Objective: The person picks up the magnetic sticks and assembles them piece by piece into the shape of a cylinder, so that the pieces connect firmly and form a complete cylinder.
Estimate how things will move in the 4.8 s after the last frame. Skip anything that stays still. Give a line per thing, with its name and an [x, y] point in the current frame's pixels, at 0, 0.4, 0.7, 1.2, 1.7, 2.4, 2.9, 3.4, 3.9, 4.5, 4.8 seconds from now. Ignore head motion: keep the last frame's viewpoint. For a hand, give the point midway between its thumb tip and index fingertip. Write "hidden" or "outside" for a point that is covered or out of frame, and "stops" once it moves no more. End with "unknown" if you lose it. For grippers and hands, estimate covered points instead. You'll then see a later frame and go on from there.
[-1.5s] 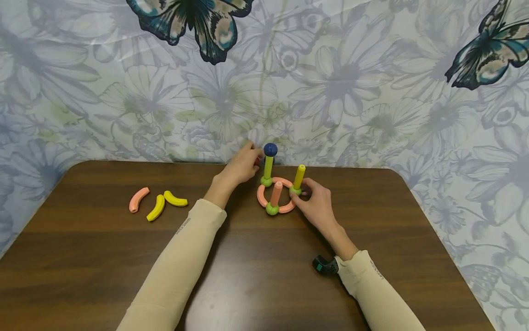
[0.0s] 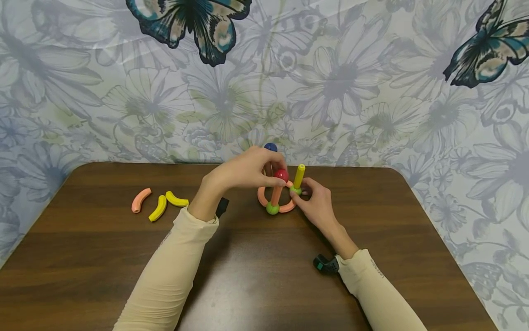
yellow curved magnetic stick: [176, 200] [176, 200] [176, 200] [176, 200] [190, 196] [256, 175] [261, 175] [269, 173] [271, 171] stops
left hand: [279, 182] [269, 165] [227, 161] [172, 194] [185, 197] [249, 178] [253, 177] [259, 172] [261, 170] [262, 169] [261, 162]

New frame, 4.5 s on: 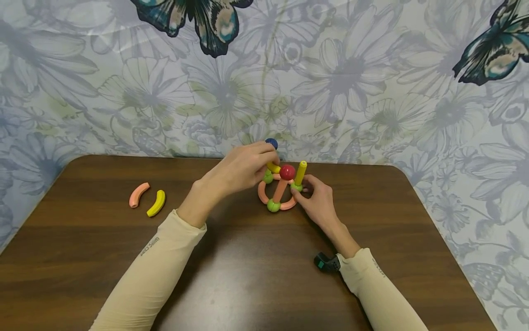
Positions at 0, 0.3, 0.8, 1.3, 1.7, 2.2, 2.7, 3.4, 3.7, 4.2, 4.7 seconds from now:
red magnetic ball: [288, 172] [288, 172] [288, 172] [279, 176] [272, 175] [275, 175] [275, 175] [275, 175] [275, 175] [275, 175] [270, 179]
yellow curved magnetic stick: [273, 167] [272, 165] [271, 160] [264, 159] [260, 157] [261, 157] [263, 157] [264, 156] [262, 156] [262, 161] [257, 163]
left hand: [263, 165] [263, 158] [272, 172] [263, 170] [256, 169] [257, 170] [261, 170] [262, 168] [261, 168] [251, 167] [249, 195]

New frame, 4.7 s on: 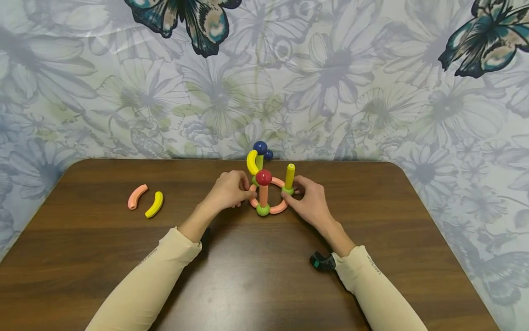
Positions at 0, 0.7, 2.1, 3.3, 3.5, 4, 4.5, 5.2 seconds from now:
magnetic ring base with upright sticks: [269, 193] [258, 197] [259, 213] [259, 206] [259, 203] [259, 199] [261, 197] [263, 196]
blue magnetic ball: [260, 147] [260, 150] [276, 170] [280, 168] [280, 167] [282, 165] [284, 164] [286, 162]
red magnetic ball: [264, 177] [242, 177] [239, 182] [241, 168] [241, 165] [244, 160] [247, 156] [249, 155]
yellow curved magnetic stick: [251, 162] [243, 157] [255, 168] [261, 160] [262, 158] [264, 156] [267, 153] [269, 152]
left hand: [244, 193] [237, 187] [247, 195] [236, 199] [236, 195] [239, 189] [211, 183] [168, 199]
right hand: [278, 189] [276, 198] [263, 199] [267, 194] [267, 193] [269, 192] [271, 191] [273, 188]

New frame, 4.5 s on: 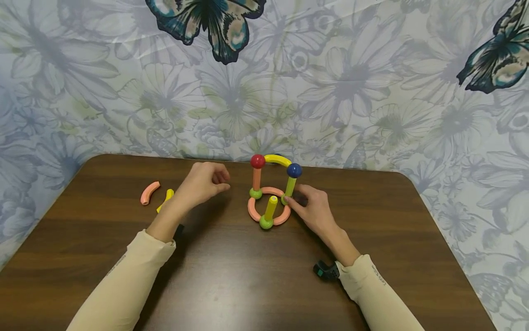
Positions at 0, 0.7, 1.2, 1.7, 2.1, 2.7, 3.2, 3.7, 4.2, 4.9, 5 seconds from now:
magnetic ring base with upright sticks: [269, 201] [271, 201] [277, 197] [284, 195] stops
blue magnetic ball: [294, 170] [296, 169] [303, 164] [310, 164] stops
red magnetic ball: [258, 161] [260, 159] [267, 157] [274, 155] stops
blue magnetic ball: [277, 159] [277, 159] [277, 159] hidden hidden hidden [254, 162] [283, 157] [292, 185] [286, 184] [286, 183]
yellow curved magnetic stick: [278, 159] [279, 158] [286, 155] [294, 154] stops
left hand: [222, 185] [180, 199] [229, 183] [267, 163] [269, 164] [257, 168] [257, 163] [282, 160] [290, 192] [284, 190] [282, 187]
right hand: [280, 196] [281, 194] [287, 192] [292, 189] stops

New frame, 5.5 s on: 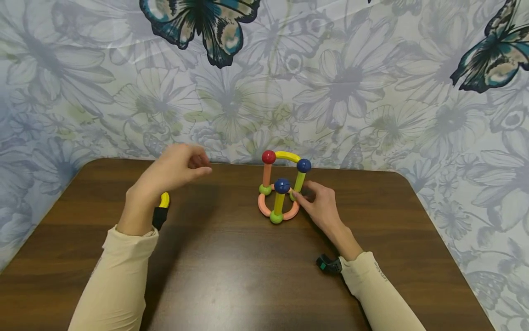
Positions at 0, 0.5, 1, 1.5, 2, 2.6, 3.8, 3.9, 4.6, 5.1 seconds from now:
yellow curved magnetic stick: [164, 200] [163, 207] [201, 194] [258, 186] [265, 186] [268, 183] [270, 184] [269, 184] [262, 177] [257, 175]
left hand: [204, 170] [163, 202] [195, 199] [249, 189] [254, 186] [260, 182] [259, 182] [258, 181] [255, 177] [256, 191]

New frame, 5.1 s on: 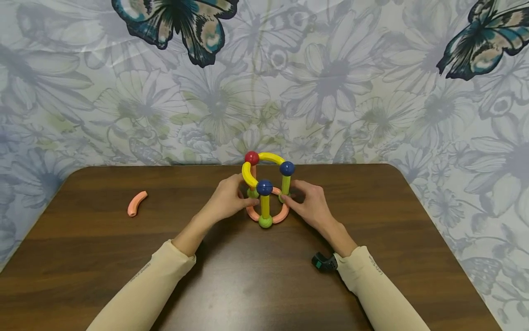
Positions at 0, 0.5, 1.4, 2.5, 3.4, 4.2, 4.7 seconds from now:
magnetic ring base with upright sticks: [267, 201] [259, 201] [249, 202] [252, 199] stops
blue magnetic ball: [287, 168] [282, 172] [263, 187] stops
red magnetic ball: [251, 158] [248, 159] [255, 156] [262, 155] stops
blue magnetic ball: [264, 188] [254, 190] [223, 177] [226, 170] stops
yellow curved magnetic stick: [271, 157] [267, 159] [270, 170] stops
yellow curved magnetic stick: [247, 175] [241, 176] [237, 161] [241, 156] stops
pink curved magnetic stick: [136, 202] [136, 202] [136, 202] [136, 202] [207, 196] [235, 187] [237, 186]
left hand: [247, 192] [241, 186] [251, 182] [151, 183] [205, 193] [233, 180] [236, 188]
right hand: [276, 193] [270, 196] [256, 178] [256, 182] stops

